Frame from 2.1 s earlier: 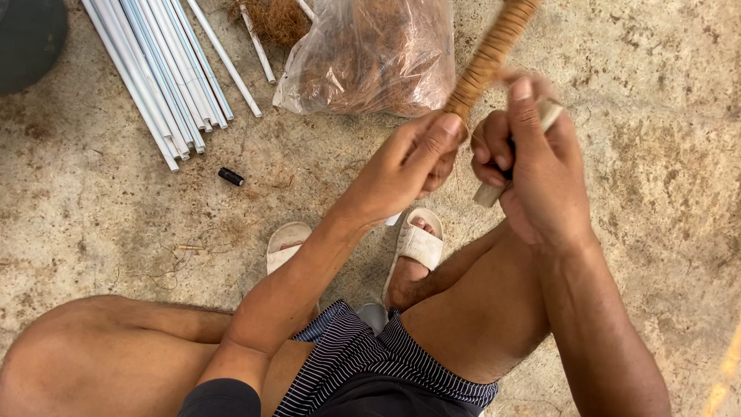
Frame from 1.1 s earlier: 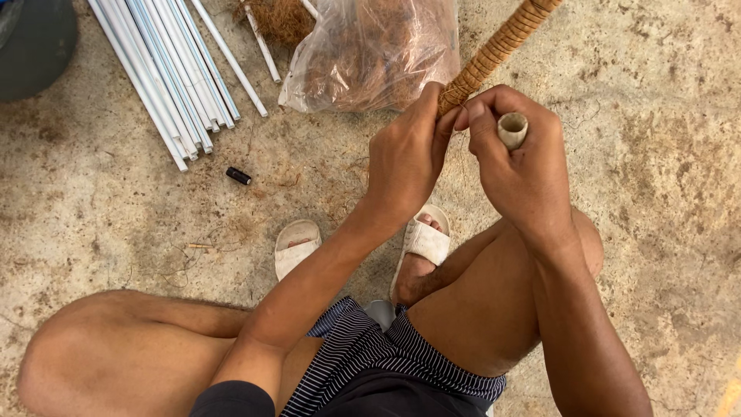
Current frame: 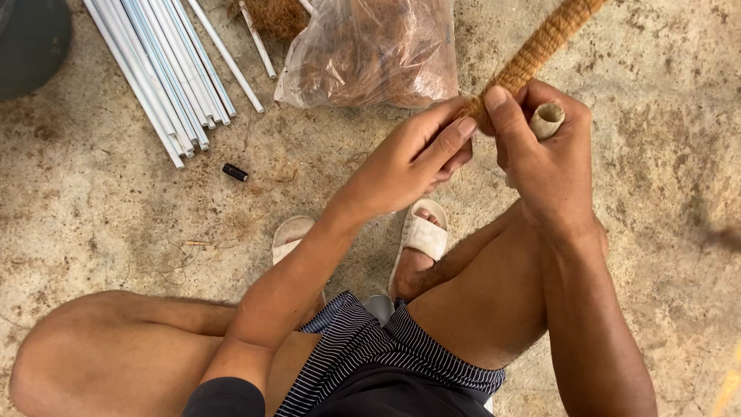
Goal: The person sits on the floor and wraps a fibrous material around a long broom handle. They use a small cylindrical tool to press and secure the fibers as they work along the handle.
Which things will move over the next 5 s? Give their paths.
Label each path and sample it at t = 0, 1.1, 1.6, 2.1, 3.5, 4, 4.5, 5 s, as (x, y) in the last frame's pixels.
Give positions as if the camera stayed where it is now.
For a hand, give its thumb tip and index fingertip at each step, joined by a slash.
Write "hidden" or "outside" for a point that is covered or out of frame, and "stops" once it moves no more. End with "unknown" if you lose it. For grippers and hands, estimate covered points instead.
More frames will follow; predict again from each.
coir-wrapped white pole: (544, 44) (521, 68) (380, 114) (251, 136) outside outside outside outside
beige tube spool with black thread: (542, 127) hidden hidden hidden (378, 78) (374, 83) (393, 62) (396, 57)
left hand: (467, 132)/(481, 132) (479, 127)/(470, 116) (386, 97)/(386, 75) (234, 79)/(304, 73) (301, 110)/(328, 89) (326, 118)/(341, 99) (368, 99)/(342, 65) (316, 90)/(379, 131)
right hand: (496, 93)/(499, 136) (493, 67)/(485, 89) unknown

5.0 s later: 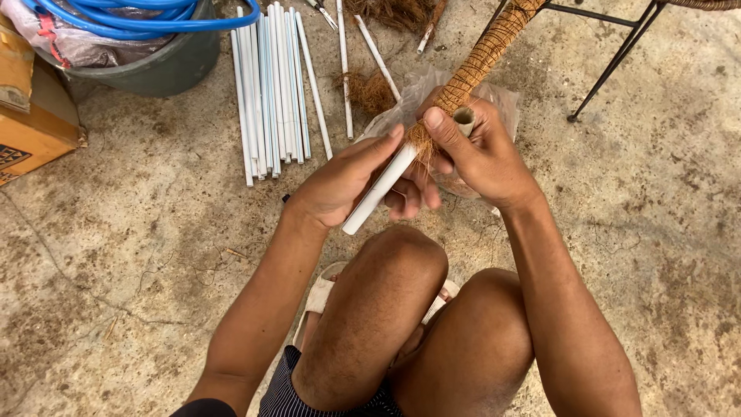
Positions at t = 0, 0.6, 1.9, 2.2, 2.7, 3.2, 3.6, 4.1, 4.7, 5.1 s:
coir-wrapped white pole: (484, 56) (458, 53) (465, 62) (473, 66) (458, 66) (463, 64) (471, 69) (465, 70) (461, 67) (458, 67)
beige tube spool with black thread: (462, 122) (461, 138) (459, 109) (474, 108) (469, 106) (462, 107) (477, 113) (464, 127) (464, 114) (461, 111)
left hand: (395, 128)/(434, 173) (407, 123)/(422, 159) (426, 133)/(415, 106) (429, 134)/(430, 120) (416, 130)/(431, 164) (428, 133)/(425, 137) (402, 124)/(440, 177) (416, 141)/(436, 148) (410, 144)/(418, 120) (406, 133)/(386, 92)
right hand: (426, 118)/(429, 150) (457, 85)/(459, 138) (425, 104)/(427, 133) (433, 108)/(436, 135) (448, 94)/(451, 135) (430, 98)/(433, 137) (444, 108)/(454, 148) (428, 131)/(430, 145) (429, 109)/(443, 136) (427, 106)/(443, 137)

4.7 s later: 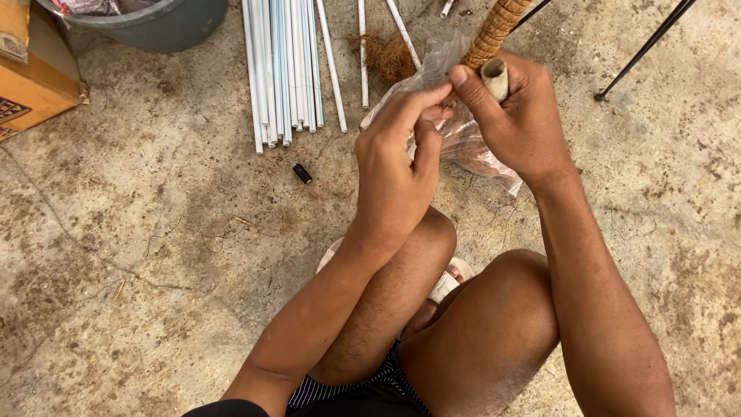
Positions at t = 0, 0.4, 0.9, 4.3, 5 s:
coir-wrapped white pole: (498, 25) (495, 25) (491, 27) (691, 264) outside
beige tube spool with black thread: (494, 81) (491, 78) (487, 82) hidden (607, 225)
left hand: (433, 114)/(444, 86) (429, 101)/(411, 52) (439, 99)/(431, 96) outside (541, 200)/(523, 243)
right hand: (455, 75)/(468, 106) (454, 71)/(468, 107) (449, 73)/(466, 108) (544, 265)/(540, 282) (585, 204)/(565, 240)

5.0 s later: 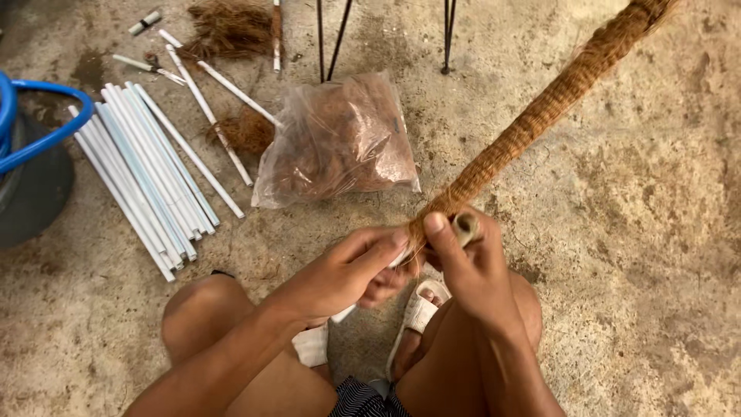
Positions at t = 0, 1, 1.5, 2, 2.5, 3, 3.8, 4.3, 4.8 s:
coir-wrapped white pole: (527, 127) (399, 71) (372, 106) (401, 124) (330, 101) (326, 91) (391, 119) (354, 101) (361, 103)
beige tube spool with black thread: (463, 231) (371, 165) (377, 191) (392, 212) (365, 162) (345, 177) (400, 203) (383, 162) (364, 168)
left hand: (401, 236)/(413, 277) (336, 186)/(330, 176) (301, 203)/(364, 257) (320, 227)/(357, 259) (307, 212)/(338, 226) (318, 185)/(318, 182) (291, 207)/(361, 283) (309, 201)/(346, 232) (324, 197)/(342, 186)
right hand: (435, 224)/(442, 257) (336, 168)/(349, 190) (346, 215)/(353, 218) (360, 243)/(352, 243) (337, 182)/(345, 206) (323, 179)/(328, 210) (350, 203)/(383, 228) (357, 166)/(366, 201) (347, 163)/(354, 209)

